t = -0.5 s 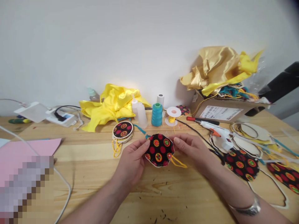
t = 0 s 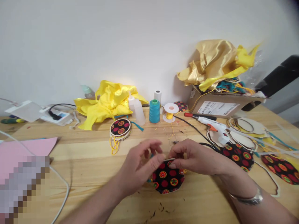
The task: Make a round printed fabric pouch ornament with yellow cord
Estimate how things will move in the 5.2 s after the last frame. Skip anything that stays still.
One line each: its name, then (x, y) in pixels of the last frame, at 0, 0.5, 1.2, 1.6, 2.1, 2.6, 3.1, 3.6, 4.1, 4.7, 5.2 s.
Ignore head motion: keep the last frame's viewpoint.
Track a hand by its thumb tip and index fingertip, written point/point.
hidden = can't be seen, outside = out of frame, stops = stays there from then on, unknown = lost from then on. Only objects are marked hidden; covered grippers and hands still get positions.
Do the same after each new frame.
round black printed fabric pouch with yellow cord: (167, 177) (161, 143) (162, 164) (162, 166) (163, 165) (162, 165) (163, 167) (163, 168) (163, 167) (162, 168) (159, 155)
left hand: (161, 154)/(161, 146) (151, 141)/(153, 139) (158, 147)/(160, 150) (159, 149)/(160, 152) (162, 152)/(163, 152) (161, 152)/(161, 153) (161, 152)/(164, 157) (160, 153)/(162, 158) (159, 152)/(162, 156) (158, 150)/(162, 156) (157, 148)/(159, 143)
right hand: (172, 164)/(175, 169) (170, 132)/(164, 134) (163, 147)/(163, 153) (164, 146)/(168, 155) (164, 145)/(168, 153) (162, 149)/(163, 154) (163, 149)/(164, 153) (163, 150)/(165, 155) (162, 148)/(163, 154) (163, 149)/(166, 155) (180, 138)/(180, 144)

